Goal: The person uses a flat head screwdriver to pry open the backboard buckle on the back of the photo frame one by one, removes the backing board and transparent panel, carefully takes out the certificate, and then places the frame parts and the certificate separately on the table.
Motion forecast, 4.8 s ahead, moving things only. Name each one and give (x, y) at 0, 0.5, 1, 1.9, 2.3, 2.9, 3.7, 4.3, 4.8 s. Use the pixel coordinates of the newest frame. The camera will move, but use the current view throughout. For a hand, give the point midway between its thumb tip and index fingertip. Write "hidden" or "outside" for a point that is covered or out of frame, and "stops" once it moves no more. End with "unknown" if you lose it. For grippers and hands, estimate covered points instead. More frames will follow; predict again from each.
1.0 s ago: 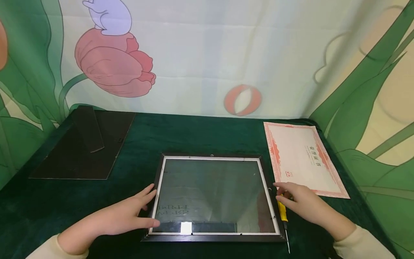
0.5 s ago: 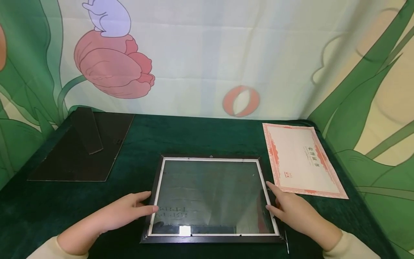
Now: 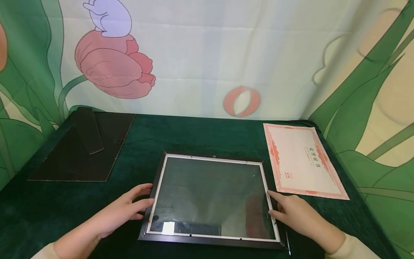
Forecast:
transparent panel: (212, 196) (212, 196) (212, 194) (212, 196) (211, 195) (210, 195) (198, 194) (173, 190) (161, 186)
left hand: (158, 186) (158, 188) (159, 179) (163, 190) (163, 195) (161, 194) (150, 192) (124, 189) (111, 184)

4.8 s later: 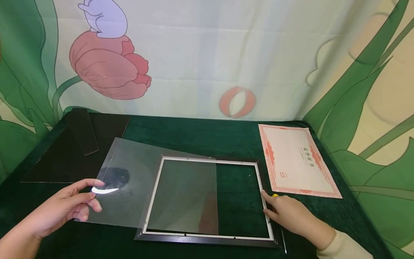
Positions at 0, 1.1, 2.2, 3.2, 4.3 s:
transparent panel: (157, 187) (182, 156) (197, 149) (200, 139) (202, 138)
left hand: (106, 185) (138, 162) (154, 151) (162, 140) (165, 136)

